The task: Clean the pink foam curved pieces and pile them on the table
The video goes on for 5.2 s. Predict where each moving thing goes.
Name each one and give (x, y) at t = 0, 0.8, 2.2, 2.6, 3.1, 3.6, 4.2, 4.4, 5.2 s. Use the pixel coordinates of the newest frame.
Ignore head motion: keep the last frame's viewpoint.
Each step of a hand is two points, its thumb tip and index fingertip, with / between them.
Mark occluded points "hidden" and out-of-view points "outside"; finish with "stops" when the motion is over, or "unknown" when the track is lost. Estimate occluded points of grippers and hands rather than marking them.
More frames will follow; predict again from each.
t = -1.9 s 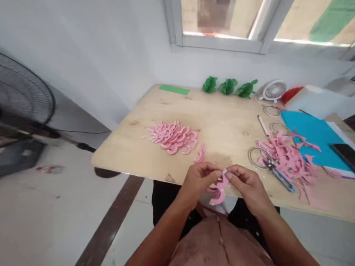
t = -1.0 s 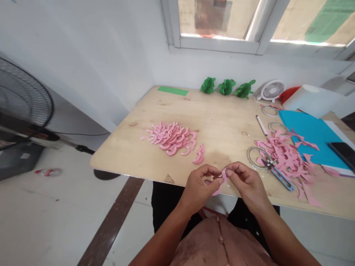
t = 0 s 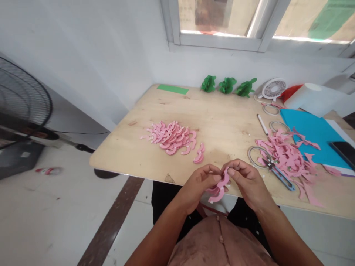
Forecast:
pink foam curved cutout stack: (221, 186) (219, 174) (224, 176) (224, 176) (223, 176) (223, 170) (221, 173) (222, 173) (225, 182)
left hand: (224, 177)/(223, 179) (223, 178)/(223, 175) (228, 178)/(227, 177) (225, 177)/(226, 177) (224, 176)/(225, 178) (224, 171)/(226, 172) (221, 169)/(224, 171) (221, 169)/(224, 171) (224, 184)/(223, 174)
right hand: (227, 169)/(225, 171) (226, 167)/(221, 165) (228, 164)/(225, 169) (228, 164)/(225, 168) (227, 165)/(224, 169) (224, 170)/(223, 170) (225, 170)/(224, 173) (225, 170)/(225, 174) (227, 175)/(227, 178)

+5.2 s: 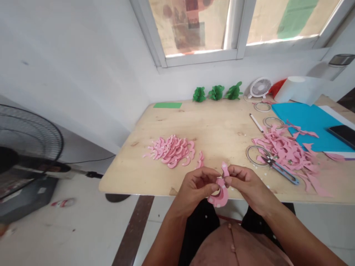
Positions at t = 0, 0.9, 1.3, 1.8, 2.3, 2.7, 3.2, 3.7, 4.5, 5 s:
pink foam curved cutout stack: (222, 186) (223, 184) (224, 175) (224, 177) (219, 176) (220, 176) (227, 183) (233, 199) (254, 237) (252, 233)
left hand: (220, 188)/(219, 178) (220, 181)/(220, 184) (218, 179)/(221, 180) (218, 180)/(223, 184) (216, 175)/(217, 177) (217, 175)/(217, 176) (225, 181)/(224, 184) (233, 191)/(231, 192) (253, 227)/(249, 228) (250, 215)/(247, 207)
right hand: (223, 179)/(225, 182) (224, 179)/(227, 184) (235, 178)/(232, 174) (229, 177)/(223, 178) (239, 188)/(235, 188) (241, 187)/(237, 184) (229, 176)/(226, 177) (239, 191)/(234, 193) (258, 222)/(252, 220) (253, 213)/(245, 215)

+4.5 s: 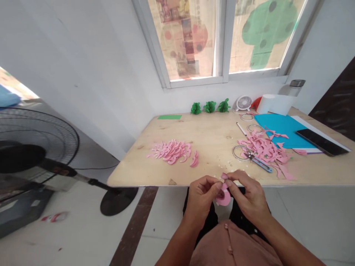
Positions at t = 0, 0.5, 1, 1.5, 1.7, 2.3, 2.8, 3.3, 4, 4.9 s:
pink foam curved cutout stack: (225, 191) (223, 188) (220, 179) (220, 169) (219, 166) (218, 170) (218, 170) (214, 165) stops
left hand: (223, 183)/(222, 188) (221, 175)/(221, 173) (217, 163)/(219, 168) (219, 166)/(218, 168) (216, 164)/(216, 166) (215, 168)/(216, 171) (215, 168)/(214, 170) stops
right hand: (227, 181)/(224, 181) (224, 176)/(221, 180) (219, 169)/(217, 176) (221, 163)/(218, 163) (221, 163)/(218, 165) (220, 165)/(216, 169) (222, 165)/(221, 166) stops

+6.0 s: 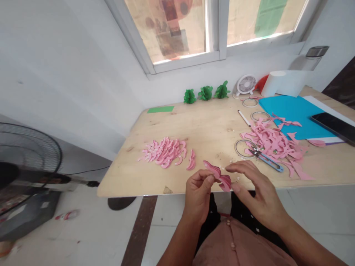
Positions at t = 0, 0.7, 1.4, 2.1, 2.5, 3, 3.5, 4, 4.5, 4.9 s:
pink foam curved cutout stack: (219, 176) (223, 179) (221, 179) (220, 177) (219, 178) (219, 179) (220, 179) (220, 180) (220, 182) (217, 183)
left hand: (215, 176)/(215, 177) (218, 177)/(218, 179) (217, 178)/(218, 177) (221, 181)/(222, 172) (221, 182)/(223, 173) (221, 178)/(222, 176) (222, 179)/(222, 176) (223, 178)/(223, 176) (222, 180)/(219, 177) (221, 182)/(217, 177)
right hand: (231, 183)/(227, 173) (229, 177)/(225, 187) (226, 182)/(220, 177) (226, 180)/(222, 176) (227, 179)/(223, 178) (226, 180)/(223, 178) (227, 179)/(223, 177) (227, 181)/(223, 179) (230, 182)/(225, 179) (233, 183)/(230, 185)

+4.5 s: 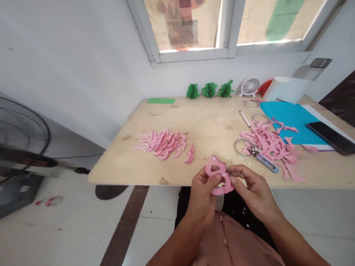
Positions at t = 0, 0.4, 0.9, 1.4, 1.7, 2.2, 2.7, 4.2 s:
pink foam curved cutout stack: (220, 176) (217, 177) (214, 175) (212, 176) (214, 174) (216, 172) (217, 172) (219, 171)
left hand: (223, 174)/(220, 171) (221, 176)/(217, 171) (220, 175)/(217, 171) (217, 176)/(216, 171) (215, 172)/(211, 167) (218, 170)/(214, 167) (221, 173)/(218, 172) (221, 175)/(220, 171)
right hand: (230, 177)/(224, 174) (233, 177)/(231, 179) (229, 177)/(224, 173) (228, 176)/(220, 174) (239, 172)/(234, 167) (234, 172)/(230, 168) (227, 174)/(226, 177) (226, 174)/(224, 178)

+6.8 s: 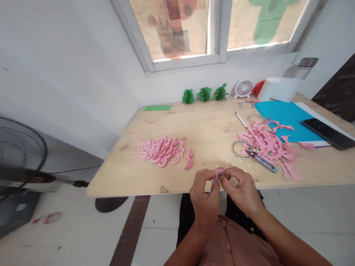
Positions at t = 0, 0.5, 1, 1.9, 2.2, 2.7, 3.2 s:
left hand: (216, 180)/(219, 177) (217, 177)/(217, 174) (218, 175)/(214, 173) (219, 178)/(217, 176) (218, 174)/(214, 173) (217, 175)/(214, 173) (223, 176)/(220, 173)
right hand: (222, 176)/(222, 183) (222, 177)/(220, 182) (223, 177)/(221, 182) (222, 176)/(221, 183) (224, 176)/(222, 181) (230, 166)/(228, 171) (221, 168)/(219, 172)

